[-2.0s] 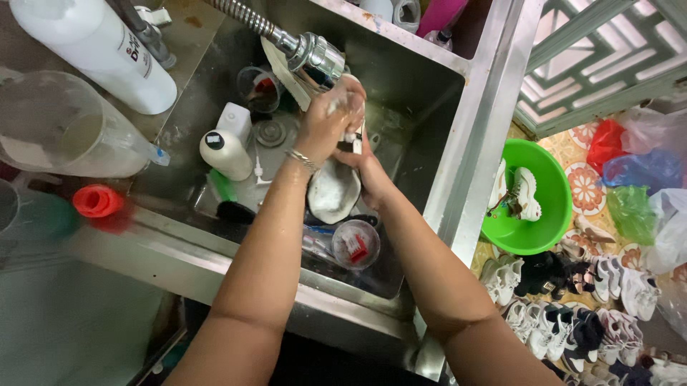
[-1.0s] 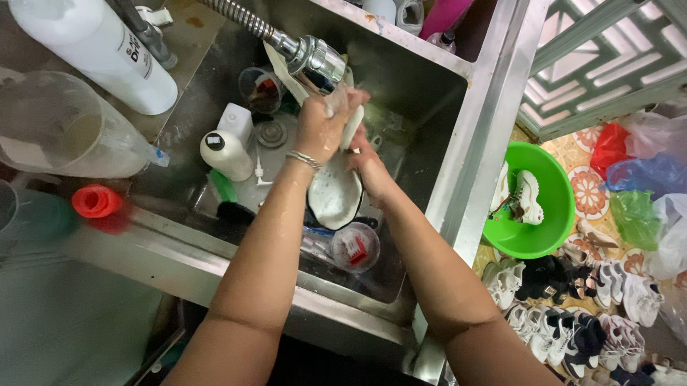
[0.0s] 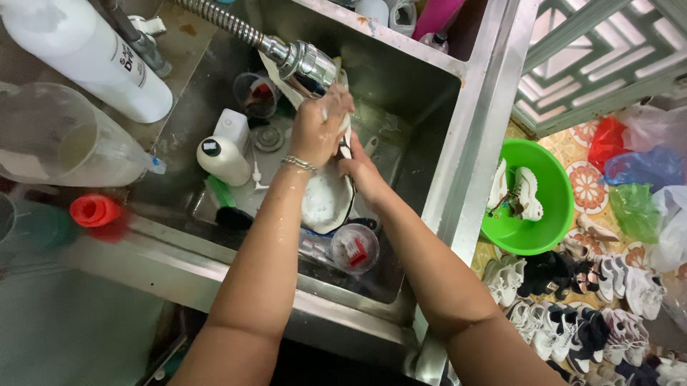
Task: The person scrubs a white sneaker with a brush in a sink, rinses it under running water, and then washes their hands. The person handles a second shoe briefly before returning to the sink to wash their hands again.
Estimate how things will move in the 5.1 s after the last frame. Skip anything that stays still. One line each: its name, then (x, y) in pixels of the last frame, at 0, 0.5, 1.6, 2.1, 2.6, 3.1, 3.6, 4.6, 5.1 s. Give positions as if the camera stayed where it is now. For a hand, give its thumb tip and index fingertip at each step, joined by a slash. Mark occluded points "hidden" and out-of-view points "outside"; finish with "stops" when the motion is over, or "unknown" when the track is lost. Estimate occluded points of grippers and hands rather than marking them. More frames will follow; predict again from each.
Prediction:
white sneaker with black sole and logo: (331, 172) (336, 167) (342, 156) (336, 145) (338, 134) (340, 128) (363, 115) (390, 108) (342, 126)
left hand: (347, 92)/(347, 123) (357, 93)/(366, 101) (359, 112)/(347, 85) (334, 149)/(329, 89) (324, 132)/(322, 112) (316, 136)/(321, 118) (315, 112)/(317, 121) (363, 148)/(335, 122) (313, 148)/(272, 127)
right hand: (338, 169)/(338, 139) (343, 170)/(351, 129) (333, 135)/(349, 116) (336, 117)/(355, 121) (334, 124)/(360, 120) (347, 112)/(368, 116) (377, 81)/(392, 108) (381, 122)/(420, 115) (359, 107)/(375, 145)

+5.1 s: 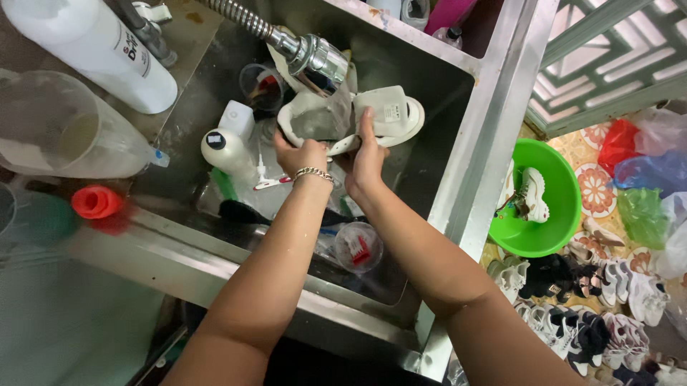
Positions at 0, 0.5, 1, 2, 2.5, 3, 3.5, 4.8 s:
white sneaker with black sole and logo: (350, 121) (354, 119) (378, 105) (392, 108) (393, 132) (385, 167) (334, 153) (358, 123)
left hand: (319, 143)/(278, 121) (331, 134)/(284, 113) (346, 130)/(303, 109) (323, 115)/(321, 114) (361, 147)/(365, 133) (362, 121)/(369, 113) (329, 134)/(325, 98) (318, 140)/(335, 112)
right hand: (369, 104)/(383, 142) (370, 104)/(370, 131) (397, 95)/(416, 126) (416, 100)/(438, 128) (377, 154)/(415, 126) (405, 190)/(430, 180) (337, 120)/(378, 130) (369, 103)/(385, 112)

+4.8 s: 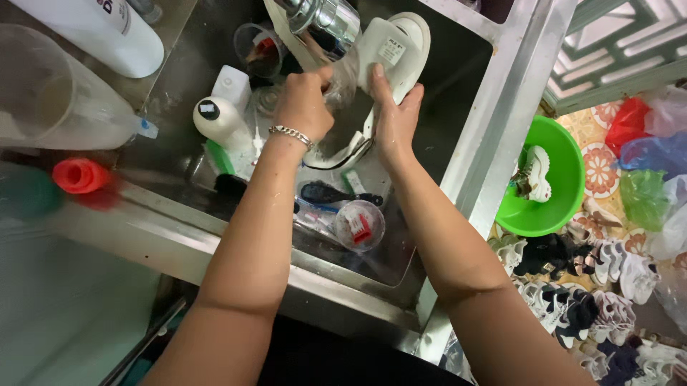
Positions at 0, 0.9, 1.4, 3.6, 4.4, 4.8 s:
white sneaker with black sole and logo: (367, 94) (383, 85) (393, 82) (392, 127) (379, 114) (369, 117)
left hand: (323, 112)/(342, 82) (334, 60)/(326, 83) (330, 87)/(342, 79) (341, 126)/(333, 116) (370, 99)/(355, 117) (401, 84)/(364, 124)
right hand: (381, 72)/(396, 82) (420, 63)/(423, 65) (428, 63)/(435, 69) (417, 146)/(427, 148) (400, 133)/(381, 132) (393, 118)/(368, 136)

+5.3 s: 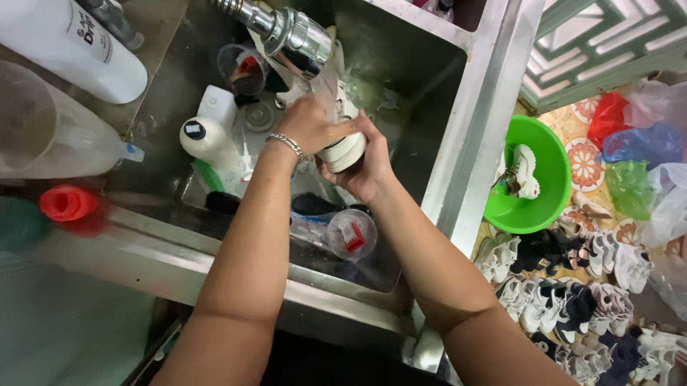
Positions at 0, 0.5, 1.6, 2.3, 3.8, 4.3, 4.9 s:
white sneaker with black sole and logo: (335, 116) (343, 129) (578, 152) (436, 152) hidden hidden hidden
bunch of white shoelaces: (294, 145) (294, 145) (294, 145) hidden hidden (312, 160) (377, 147)
left hand: (370, 125)/(338, 121) (368, 84)/(342, 109) (485, 181)/(447, 126) (477, 187)/(469, 112) (198, 240)/(241, 216) (364, 194)/(288, 210) (353, 191)/(359, 142)
right hand: (357, 112)/(335, 132) (366, 121)/(346, 137) (590, 152)/(581, 144) (427, 153)/(438, 143) (317, 136)/(336, 133) (316, 161)/(313, 159) (398, 121)/(391, 145)

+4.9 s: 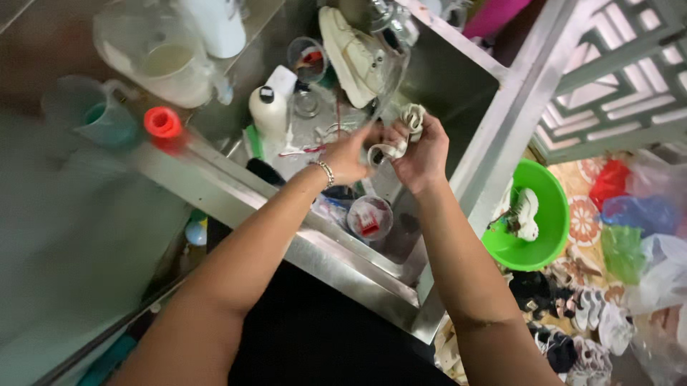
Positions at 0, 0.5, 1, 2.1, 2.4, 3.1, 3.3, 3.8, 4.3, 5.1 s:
bunch of white shoelaces: (400, 131) (354, 137) hidden (366, 122) (406, 107) (346, 110) (344, 95) (320, 86) (321, 83) (323, 76)
clear plastic cup of suds: (369, 219) (369, 219) (369, 219) (369, 219) (369, 219) (369, 219) (363, 216) (338, 159) (330, 148) (327, 157)
small red scrub brush: (369, 225) (369, 225) (369, 225) (369, 225) (369, 225) (369, 225) (365, 222) (331, 167) (331, 158) (363, 134)
left hand: (371, 165)/(385, 123) (339, 84)/(335, 69) (334, 80)/(332, 75) (386, 119)/(392, 96) (362, 148)/(373, 122) (345, 67)/(345, 93) (330, 54)/(341, 86) (291, 37)/(313, 73) (316, 45)/(322, 74) (313, 39)/(328, 56)
right hand: (424, 108)/(414, 128) (349, 124)/(356, 122) (325, 136)/(329, 140) (355, 130)/(352, 123) (416, 108)/(409, 95) (382, 181)/(384, 164) (379, 205)/(380, 209) (361, 162)/(353, 161) (352, 156)/(346, 133) (371, 145)/(375, 125)

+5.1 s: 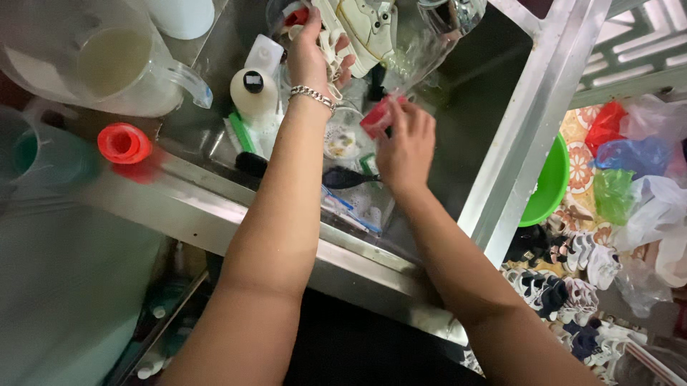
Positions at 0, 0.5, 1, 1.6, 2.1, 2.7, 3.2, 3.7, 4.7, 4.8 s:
bunch of white shoelaces: (331, 54) (330, 57) (332, 52) (369, 155) (396, 143) (427, 129) (435, 141) (439, 141) (448, 140) (435, 140)
small red scrub brush: (377, 117) (380, 134) (380, 134) (380, 134) (380, 134) (380, 134) (380, 134) (380, 134) (380, 134) hidden
crumpled yellow bundle: hidden hidden (388, 154) (425, 172) (425, 172) (425, 172) hidden hidden hidden hidden
left hand: (313, 1)/(332, 22) (313, 4)/(334, 23) outside/(342, 19) (400, 171)/(390, 149) (346, 38)/(339, 68) (420, 113)/(404, 130) (442, 103)/(477, 94) (425, 109)/(467, 98) (414, 94)/(456, 105) (403, 86)/(450, 88)
right hand: (387, 130)/(393, 106) (329, 154)/(326, 152) (396, 149)/(385, 131) (400, 107)/(357, 119) (321, 166)/(324, 167) (407, 153)/(410, 122) (407, 182)/(455, 132) (418, 134)/(446, 78) (493, 110)/(452, 145) (456, 123)/(430, 133)

